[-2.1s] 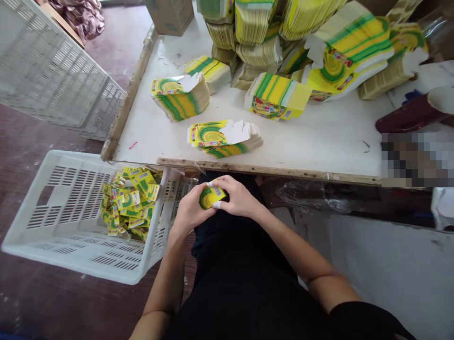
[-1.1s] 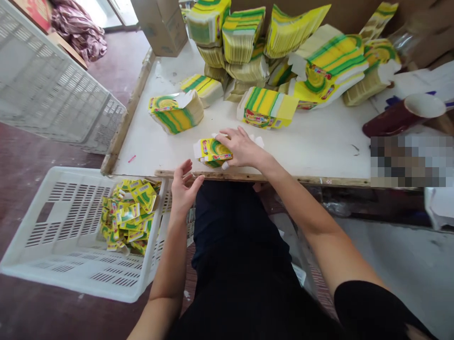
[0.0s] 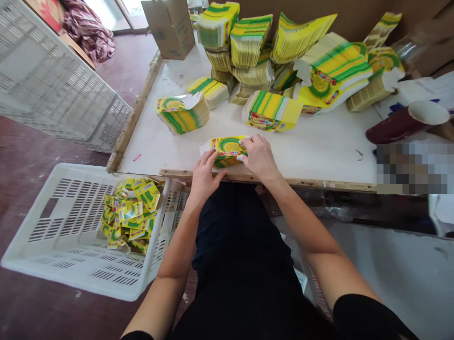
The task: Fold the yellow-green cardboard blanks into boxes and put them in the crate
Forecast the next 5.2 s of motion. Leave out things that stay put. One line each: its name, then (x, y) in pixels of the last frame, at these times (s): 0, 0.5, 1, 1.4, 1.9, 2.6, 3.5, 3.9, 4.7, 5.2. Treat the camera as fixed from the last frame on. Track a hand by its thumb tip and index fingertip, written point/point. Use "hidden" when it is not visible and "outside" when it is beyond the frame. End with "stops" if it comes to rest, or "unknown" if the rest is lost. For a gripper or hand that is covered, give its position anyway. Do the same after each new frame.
yellow-green cardboard box: (230, 145) (229, 144) (197, 185) (188, 190) (199, 195) (221, 196) (224, 197) (219, 198) (167, 193) hidden
left hand: (223, 169)/(219, 152) (224, 171)/(219, 153) (186, 184)/(196, 159) (152, 198)/(185, 179) (181, 187)/(186, 193) (232, 207)/(221, 189) (222, 207)/(217, 190) (223, 207)/(219, 190) (181, 198)/(164, 190) unknown
right hand: (240, 154)/(237, 145) (240, 153)/(240, 144) (217, 197)/(220, 193) (205, 208)/(203, 192) (214, 196)/(213, 202) (226, 195)/(225, 174) (227, 196)/(216, 181) (224, 205)/(214, 199) (220, 167)/(218, 154) (235, 151)/(224, 151)

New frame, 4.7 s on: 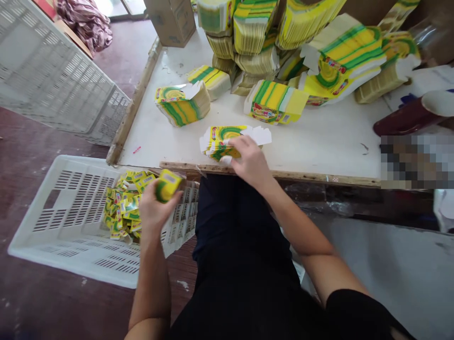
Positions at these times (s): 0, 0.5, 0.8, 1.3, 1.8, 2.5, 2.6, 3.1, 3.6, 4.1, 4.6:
yellow-green cardboard box: (228, 134) (225, 138) (224, 136) (213, 155) (192, 188) (190, 187) (189, 188) (204, 184) (215, 198) (223, 193) (218, 194)
right hand: (221, 161)/(219, 147) (236, 146)/(225, 145) (240, 144)/(234, 135) (234, 161)/(231, 159) (206, 201)/(211, 197) (205, 205)/(203, 201) (207, 199)/(202, 196) (214, 189)/(210, 190) (220, 195)/(210, 190) (215, 187)/(206, 178) (220, 194)/(206, 183)

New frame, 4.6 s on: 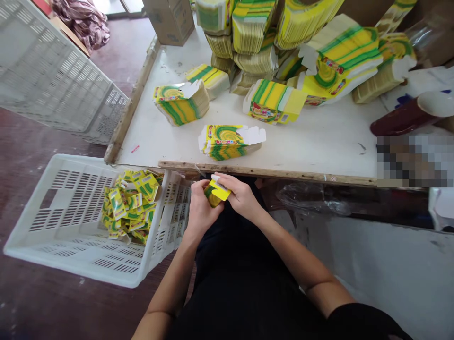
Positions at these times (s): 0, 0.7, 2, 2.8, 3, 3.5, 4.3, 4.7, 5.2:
yellow-green cardboard box: (230, 134) (230, 134) (225, 137) (201, 170) (190, 178) (183, 186) (189, 185) (203, 183) (217, 196)
left hand: (220, 200)/(208, 183) (217, 200)/(213, 184) (204, 184)/(201, 177) (210, 183)/(214, 168) (183, 175)/(194, 160) (175, 183)/(198, 179) (181, 189)/(192, 180) (187, 179)/(196, 176) (230, 210)/(222, 191)
right hand: (219, 192)/(205, 182) (216, 201)/(207, 196) (240, 145)/(232, 143) (227, 176)/(219, 168) (208, 194)/(211, 187) (203, 206)/(203, 198) (204, 200)/(203, 197) (219, 187)/(217, 192) (222, 197)/(214, 191)

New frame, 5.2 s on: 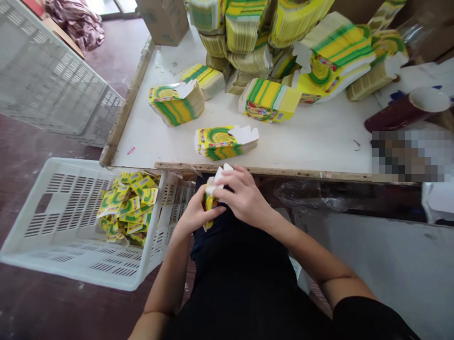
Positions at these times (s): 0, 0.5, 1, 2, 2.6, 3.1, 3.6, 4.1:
yellow-green cardboard box: (214, 195) (222, 193) (220, 191) (216, 190) (218, 185) (216, 189) (163, 183) hidden
left hand: (227, 210)/(220, 190) (227, 202)/(217, 178) (228, 200)/(218, 184) (221, 197)/(215, 182) (220, 195)/(216, 178) (218, 197)/(213, 180) (178, 187)/(153, 176) (185, 185)/(170, 174)
right hand: (219, 196)/(211, 191) (213, 189)/(203, 177) (214, 188)/(207, 171) (220, 196)/(211, 189) (220, 193)/(210, 187) (218, 195)/(211, 171) (230, 171)/(225, 161) (234, 140)/(227, 134)

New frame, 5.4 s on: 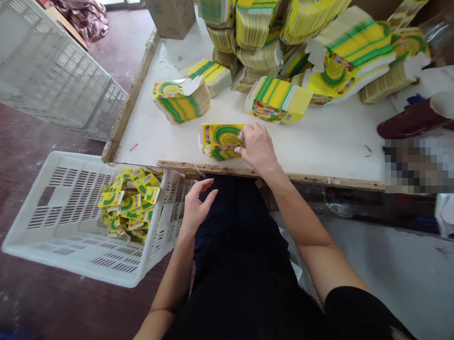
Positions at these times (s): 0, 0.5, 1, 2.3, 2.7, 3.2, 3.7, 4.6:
yellow-green cardboard box: (226, 135) (216, 159) (199, 178) (203, 183) (199, 187) (191, 187) (220, 186) (236, 198)
left hand: (216, 189)/(214, 180) (225, 178)/(222, 166) (193, 176)/(216, 157) (186, 185)/(205, 167) (177, 188)/(198, 176) (156, 198)/(195, 178) (194, 184)/(204, 170) (238, 209)/(233, 194)
right hand: (239, 147)/(237, 139) (241, 157)/(234, 157) (218, 187)/(217, 183) (215, 192)/(222, 193) (208, 203)/(217, 204) (200, 215)/(199, 199) (243, 183)/(236, 186) (229, 192)/(220, 179)

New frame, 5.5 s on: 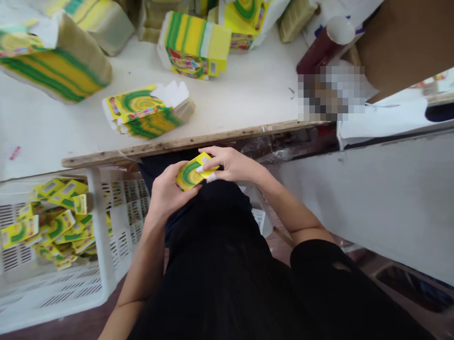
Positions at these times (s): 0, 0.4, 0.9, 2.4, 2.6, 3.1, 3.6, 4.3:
yellow-green cardboard box: (144, 101) (144, 101) (144, 101) (110, 172) (138, 156) (170, 161) (185, 164) (175, 165)
left hand: (200, 184)/(189, 163) (198, 178)/(185, 161) (65, 203)/(31, 202) (60, 166)/(117, 161) (104, 168)/(133, 149) (180, 179)/(156, 144) (196, 169)/(173, 147) (181, 168)/(170, 151)
right hand: (205, 179)/(195, 175) (198, 170)/(185, 153) (221, 145)/(214, 140) (139, 205)/(146, 169) (142, 179)/(157, 160) (183, 158)/(174, 171) (161, 161)/(154, 151) (175, 175)/(155, 157)

